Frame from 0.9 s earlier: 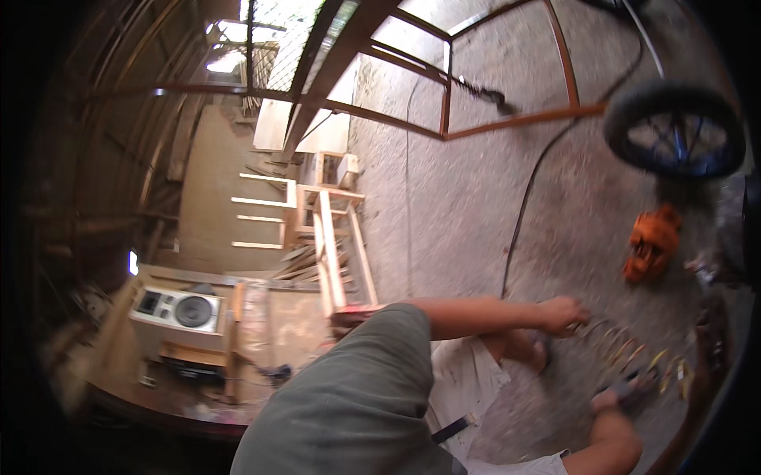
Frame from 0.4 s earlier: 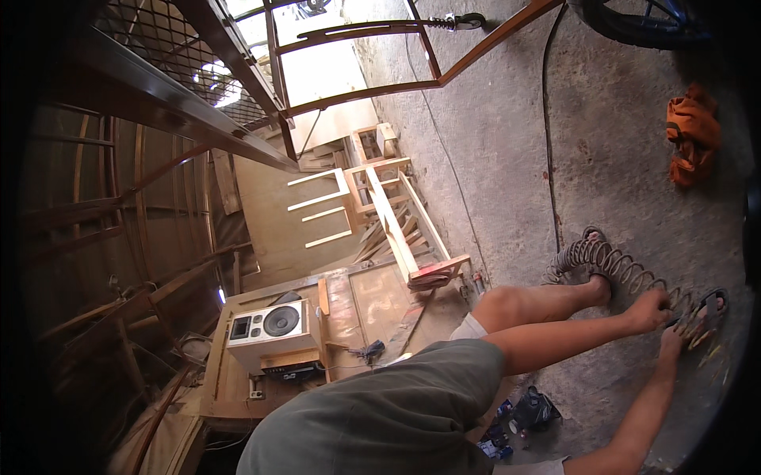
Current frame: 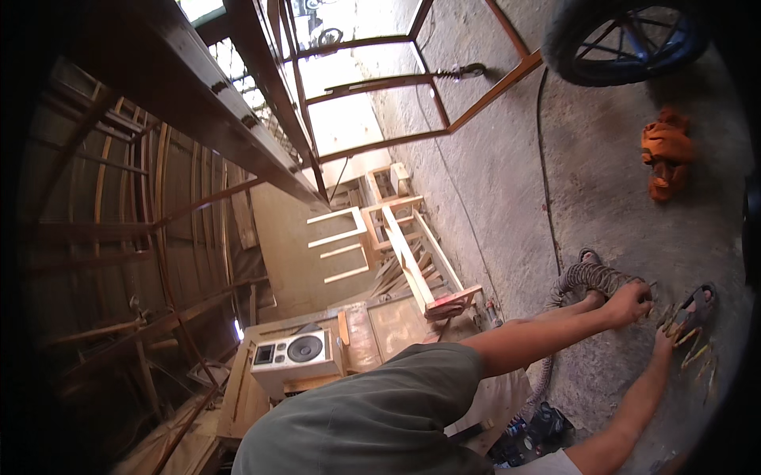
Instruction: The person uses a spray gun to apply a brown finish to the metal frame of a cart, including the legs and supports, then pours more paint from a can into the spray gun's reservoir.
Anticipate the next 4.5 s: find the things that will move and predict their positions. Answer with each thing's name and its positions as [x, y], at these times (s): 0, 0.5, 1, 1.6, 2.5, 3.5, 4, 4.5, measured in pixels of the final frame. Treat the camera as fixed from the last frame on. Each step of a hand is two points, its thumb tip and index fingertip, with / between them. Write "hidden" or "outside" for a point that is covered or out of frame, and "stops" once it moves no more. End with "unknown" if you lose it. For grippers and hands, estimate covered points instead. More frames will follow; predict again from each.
yellow coiled air hose: [636, 297] [675, 359] hidden hidden hidden hidden hidden hidden
left hand: [649, 307]/[645, 301] [663, 331]/[654, 317] unknown

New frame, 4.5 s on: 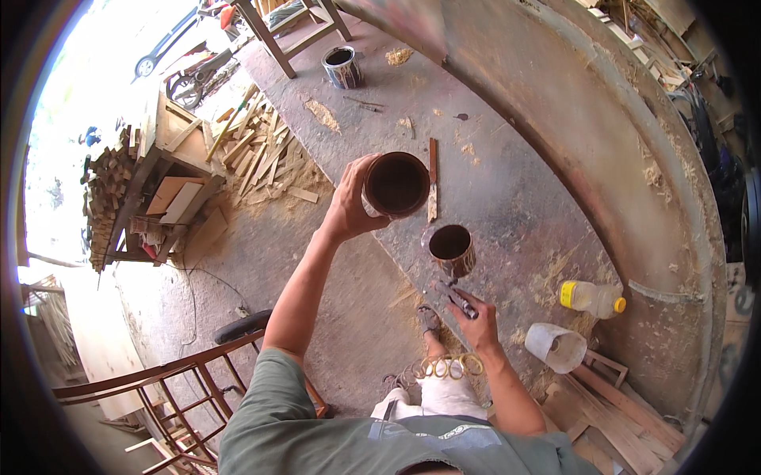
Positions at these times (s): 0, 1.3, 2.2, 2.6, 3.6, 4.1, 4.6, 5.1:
spray gun with paint cup: [452, 286] [429, 286] [485, 325] [487, 307] outside outside outside outside
round paint-stained cup lid: [437, 241] [437, 241] [437, 241] [397, 321] outside outside outside outside
open can of brown paint: [396, 185] [392, 214] [397, 184] [397, 184] [397, 184] [397, 184] hidden hidden
yellow coiled air hose: [446, 367] [436, 364] [445, 364] [454, 371] outside outside outside hidden
left hand: [389, 214]/[380, 157] [388, 251]/[395, 195] [408, 211]/[366, 193] [458, 239]/[457, 223] outside outside outside outside
right hand: [451, 305]/[456, 292] [428, 310]/[435, 290] [473, 340]/[481, 323] [477, 327]/[478, 313] outside outside outside outside

